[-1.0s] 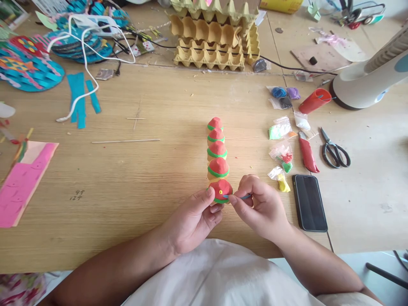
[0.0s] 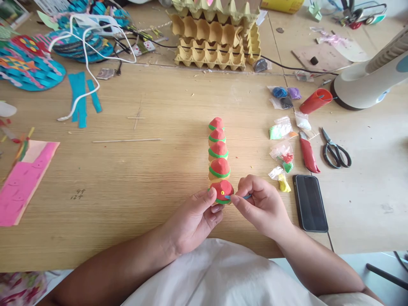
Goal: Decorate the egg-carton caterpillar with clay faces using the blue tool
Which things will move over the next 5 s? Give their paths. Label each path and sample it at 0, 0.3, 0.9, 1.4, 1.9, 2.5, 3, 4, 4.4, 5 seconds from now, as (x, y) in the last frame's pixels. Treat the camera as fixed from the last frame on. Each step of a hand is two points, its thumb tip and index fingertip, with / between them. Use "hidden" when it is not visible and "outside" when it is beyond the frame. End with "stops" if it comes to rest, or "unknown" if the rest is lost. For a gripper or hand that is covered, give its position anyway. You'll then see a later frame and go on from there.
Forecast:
red and green egg-carton caterpillar: (219, 160) (218, 159) (219, 160) (219, 160) (220, 160) (218, 156) (216, 149) stops
thin blue sculpting tool: (238, 197) (235, 203) (235, 201) (239, 195) (240, 195) (233, 190) (226, 187) (242, 207) (249, 218) (248, 211)
small piece of yellow clay: hidden hidden hidden hidden hidden hidden hidden (225, 190) (227, 210) hidden
left hand: (215, 184)/(224, 190) (214, 183)/(217, 195) (215, 183)/(220, 193) (214, 183)/(222, 190) (213, 183)/(221, 190) (212, 179)/(217, 188) (182, 161)/(187, 163) (174, 175)/(217, 157) (212, 194)/(221, 186) (230, 205)/(238, 201)
right hand: (233, 192)/(244, 199) (234, 198)/(244, 207) (235, 193)/(244, 203) (236, 192)/(244, 199) (235, 191)/(244, 199) (221, 193)/(223, 172) (221, 182)/(219, 167) (227, 189)/(225, 188) (231, 206)/(233, 214) (233, 201)/(232, 214)

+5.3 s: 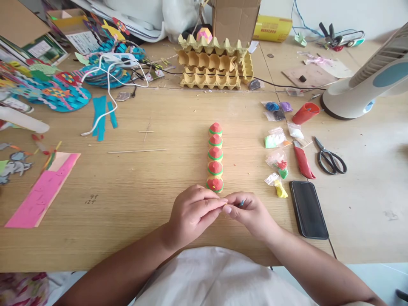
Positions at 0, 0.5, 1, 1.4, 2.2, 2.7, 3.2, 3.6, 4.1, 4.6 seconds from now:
thin blue sculpting tool: (242, 204) (243, 202) (242, 200) (241, 200) (242, 198) (244, 193) (249, 194) (247, 197) (241, 207) (246, 200)
small piece of yellow clay: hidden hidden (223, 206) (225, 204) (227, 201) (227, 199) (230, 203) (229, 204) (228, 202) (226, 199)
right hand: (222, 205)/(220, 209) (222, 209)/(226, 209) (224, 198)/(228, 211) (223, 204)/(221, 204) (226, 201)/(226, 202) (231, 196)/(231, 196) (232, 194)/(233, 200) (230, 192)/(230, 204) (225, 203)/(225, 214) (228, 195)/(227, 201)

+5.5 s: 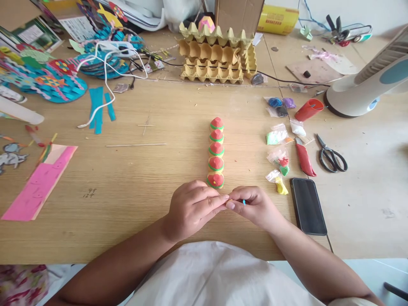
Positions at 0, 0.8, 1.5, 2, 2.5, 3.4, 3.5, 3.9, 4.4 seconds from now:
thin blue sculpting tool: (244, 201) (246, 199) (247, 198) (244, 198) (245, 197) (245, 193) stops
right hand: (226, 202)/(222, 204) (225, 205)/(224, 200) (226, 201)/(229, 205) (226, 202)/(226, 206) (225, 203)/(226, 203) (228, 196)/(227, 198) stops

